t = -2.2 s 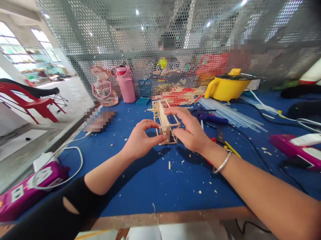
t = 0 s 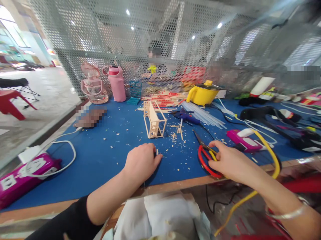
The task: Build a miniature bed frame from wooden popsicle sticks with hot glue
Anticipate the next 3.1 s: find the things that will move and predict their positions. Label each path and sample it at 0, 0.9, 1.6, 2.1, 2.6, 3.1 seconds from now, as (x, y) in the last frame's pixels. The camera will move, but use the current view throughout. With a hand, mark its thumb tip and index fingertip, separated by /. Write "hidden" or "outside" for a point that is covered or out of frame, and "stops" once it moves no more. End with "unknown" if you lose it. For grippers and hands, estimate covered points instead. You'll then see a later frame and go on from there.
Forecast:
red and yellow handled scissors: (207, 153) (212, 161) (219, 184) (191, 168) (195, 143) (186, 148)
short wooden stick piece: (157, 152) hidden (163, 155) (163, 156) (167, 149) (174, 163)
right hand: (212, 160)/(209, 147) (217, 168)/(212, 152) (211, 192)/(202, 179) (180, 180)/(179, 171) (180, 149)/(180, 146) (172, 152)/(172, 143)

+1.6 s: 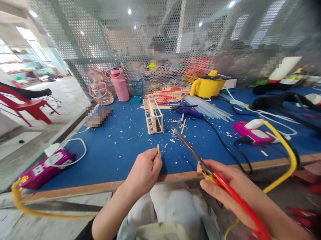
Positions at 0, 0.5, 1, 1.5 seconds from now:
red and yellow handled scissors: (211, 175) (176, 157) (178, 133) (170, 138)
short wooden stick piece: (159, 149) (157, 149) (160, 142) (165, 154)
left hand: (159, 152)/(156, 165) (158, 152)/(158, 165) (159, 146)/(166, 143) (162, 157)/(168, 144)
right hand: (200, 182)/(196, 171) (172, 171)/(175, 164) (171, 142)/(174, 139) (164, 145)/(166, 138)

